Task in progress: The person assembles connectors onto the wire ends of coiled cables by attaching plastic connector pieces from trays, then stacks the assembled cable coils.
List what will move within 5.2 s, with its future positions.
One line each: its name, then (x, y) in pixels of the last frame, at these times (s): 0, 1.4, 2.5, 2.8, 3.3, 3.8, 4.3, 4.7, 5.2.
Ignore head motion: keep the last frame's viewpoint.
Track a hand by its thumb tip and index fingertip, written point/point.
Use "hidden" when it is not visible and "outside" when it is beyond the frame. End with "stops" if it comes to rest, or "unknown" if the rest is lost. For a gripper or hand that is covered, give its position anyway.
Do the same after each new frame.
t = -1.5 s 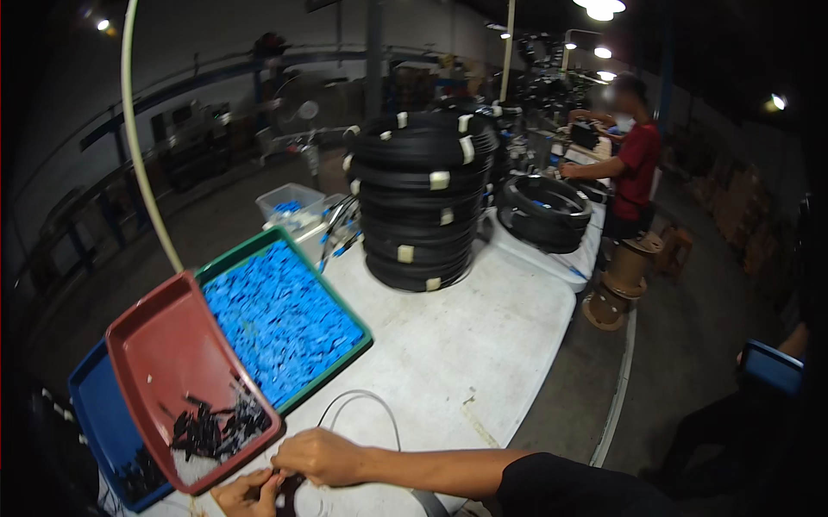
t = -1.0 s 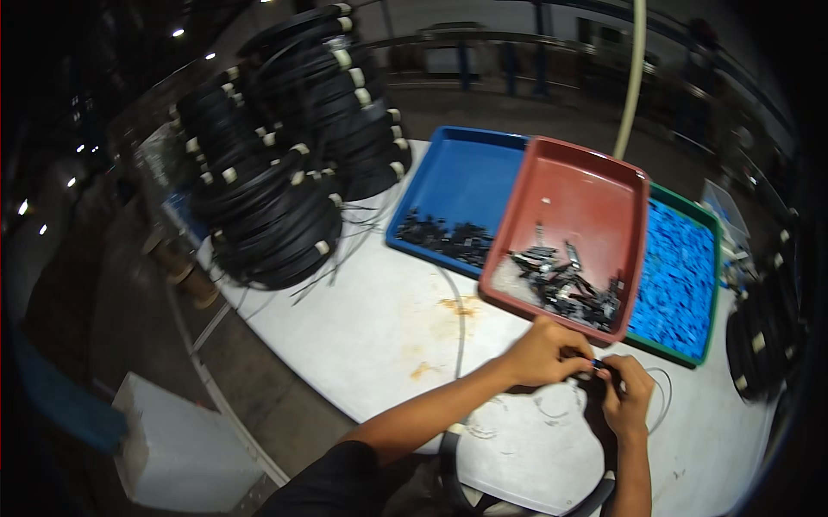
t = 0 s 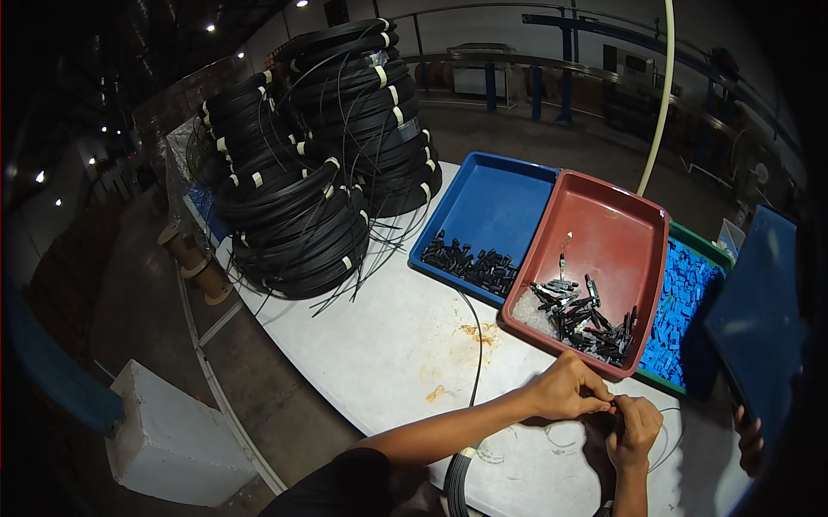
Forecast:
black cable coil with white tape: (528, 489) (549, 480) (545, 474) (539, 476) (537, 472) (597, 486) (580, 461) (538, 436) (542, 459)
blue and black cable connector: (612, 403) (594, 402) (571, 377) (546, 377) hidden hidden hidden hidden (648, 392)
left hand: (605, 407)/(609, 400) (589, 407)/(592, 400) (568, 388)/(587, 346) (538, 456)/(553, 427) outside outside outside/(544, 456) (408, 456)/(459, 420) (437, 449)/(463, 431)
right hand: (619, 409)/(618, 401) (602, 411)/(606, 398) (620, 399)/(624, 390) (617, 393)/(618, 384) (646, 446)/(647, 437) (636, 461)/(638, 456) (631, 437)/(639, 425) (620, 416)/(623, 409) (698, 449)/(693, 444)

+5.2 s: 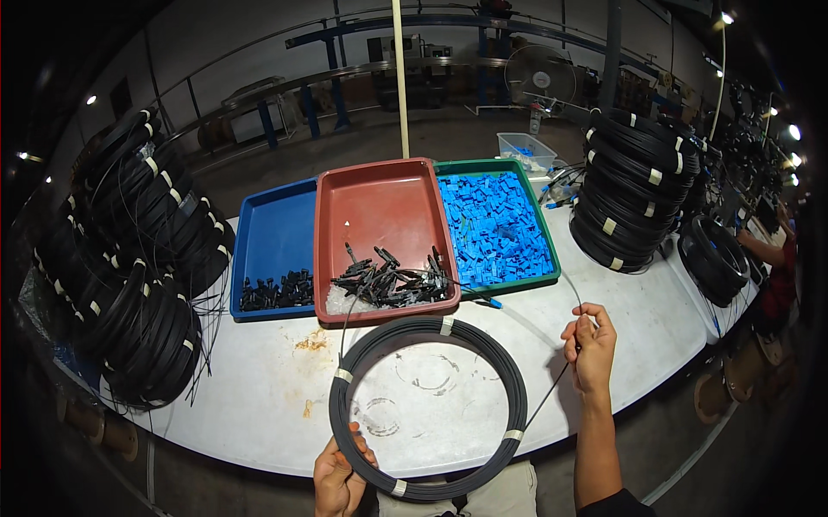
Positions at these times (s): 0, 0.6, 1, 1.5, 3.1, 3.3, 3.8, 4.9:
black cable coil with white tape: (428, 407) (451, 415) (451, 414) (452, 415) (460, 409) (454, 406) (451, 411) (640, 163)
blue and black cable connector: (489, 302) (368, 310) (383, 393) hidden hidden hidden hidden hidden
left hand: (338, 451)/(353, 426) (376, 467)/(359, 448) (394, 375)/(386, 330) (417, 373)/(416, 357) (389, 373)/(381, 348) (383, 386)/(373, 365) (380, 428)/(369, 392) (589, 132)/(584, 112)
right hand: (579, 310)/(570, 311) (477, 314)/(475, 315) (473, 325)/(471, 331) (476, 317)/(478, 309) (533, 375)/(520, 340) (518, 398)/(512, 353) (529, 407)/(515, 371) (683, 159)/(679, 134)

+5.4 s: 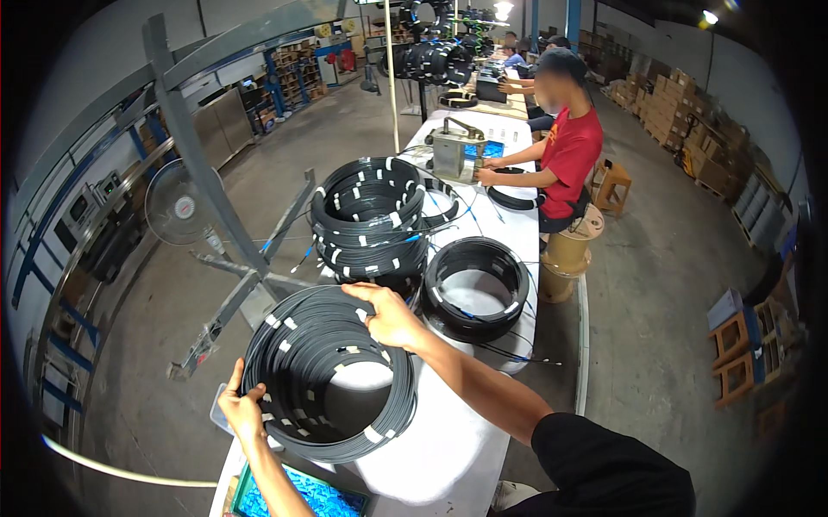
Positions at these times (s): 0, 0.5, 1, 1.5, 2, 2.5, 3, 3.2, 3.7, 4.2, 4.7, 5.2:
left hand: (263, 392)/(241, 358) (265, 385)/(242, 359) (257, 416)/(244, 396) (259, 417)/(252, 395) (261, 415)/(252, 396) (256, 417)/(253, 396) (288, 470)/(283, 445) (340, 513)/(334, 499) outside unknown
right hand: (366, 317)/(344, 286) (375, 323)/(353, 290) (380, 336)/(373, 296) (389, 332)/(377, 298) (397, 330)/(381, 292) (393, 330)/(379, 295) (449, 377)/(437, 376) (421, 470)/(416, 470) outside unknown

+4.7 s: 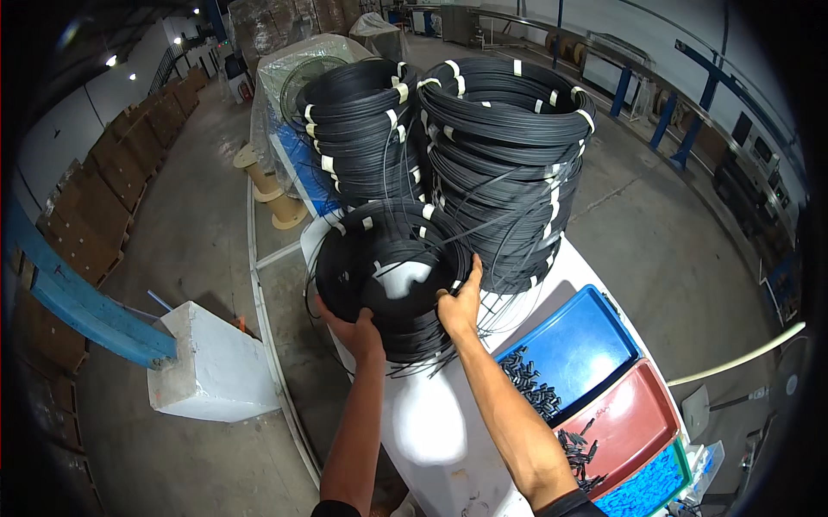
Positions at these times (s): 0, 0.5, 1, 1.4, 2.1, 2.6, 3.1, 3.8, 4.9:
black cable coil with white tape: (392, 262) (414, 371) (485, 508) outside outside outside outside outside (490, 516)
left hand: (368, 306)/(319, 293) (335, 406)/(301, 362) (395, 480)/(399, 443) (442, 471)/(474, 445) (494, 475)/(516, 463) (512, 481)/(535, 477) (510, 489)/(534, 482) (497, 488)/(516, 475) (535, 362)/(544, 359)
right hand: (441, 289)/(480, 257) (467, 378)/(503, 344) outside/(525, 505) outside outside (548, 506)/(548, 503) (555, 510)/(555, 510) (542, 459)/(546, 459) (512, 461)/(517, 460)

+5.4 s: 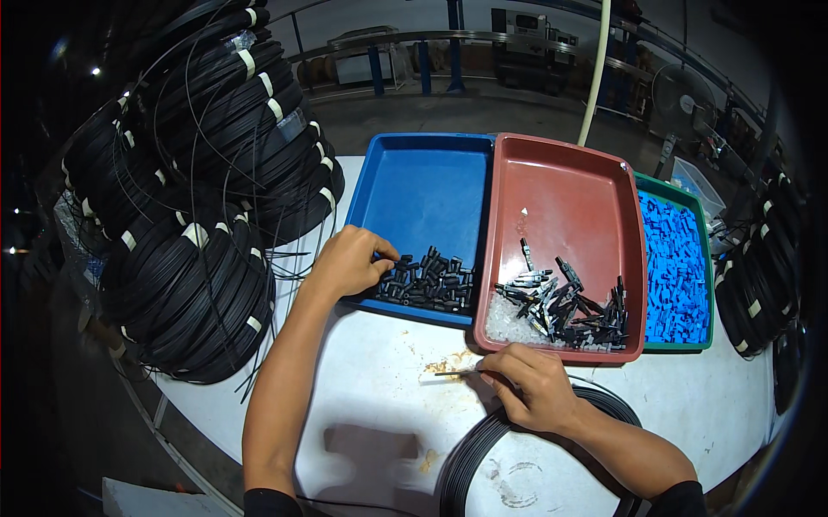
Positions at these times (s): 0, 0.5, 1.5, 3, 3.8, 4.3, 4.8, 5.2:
left hand: (388, 265)/(391, 255) (391, 269)/(393, 254) (380, 273)/(386, 266) (580, 351)/(581, 337) (390, 285)/(394, 275) (361, 260)/(368, 252) (384, 262)/(392, 251) (388, 261)/(387, 252)
right hand: (486, 380)/(488, 370) (489, 380)/(484, 367) (484, 377)/(487, 365) (626, 364)/(624, 360) (530, 368)/(526, 359) (497, 395)/(492, 383) (499, 396)/(491, 384) (493, 392)/(488, 380)

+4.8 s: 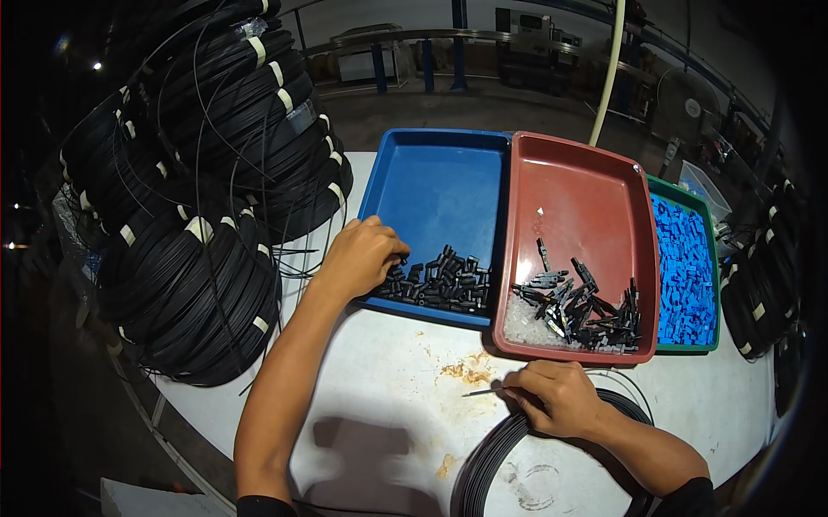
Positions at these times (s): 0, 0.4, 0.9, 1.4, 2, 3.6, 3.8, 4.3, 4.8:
black cable coil with white tape: (556, 473) (559, 478) (553, 482) (568, 486) (584, 485) (581, 494) stops
small black connector cap: (396, 258) (397, 253) (536, 321) (604, 348) (608, 370) (622, 393) (623, 386) (621, 393) (614, 397)
left hand: (396, 261)/(404, 250) (401, 260)/(400, 250) (532, 332)/(532, 318) (599, 354)/(599, 344) (600, 376)/(603, 364) (612, 397)/(618, 387) (609, 390)/(616, 381) (615, 395)/(618, 384) (610, 400)/(610, 394)
right hand: (516, 398)/(508, 386) (509, 395)/(505, 382) (590, 378)/(579, 364) (643, 356)/(643, 352) (638, 378)/(638, 374) (626, 394)/(632, 382) (628, 391)/(633, 380) (620, 403)/(628, 389) (617, 406)/(621, 392)

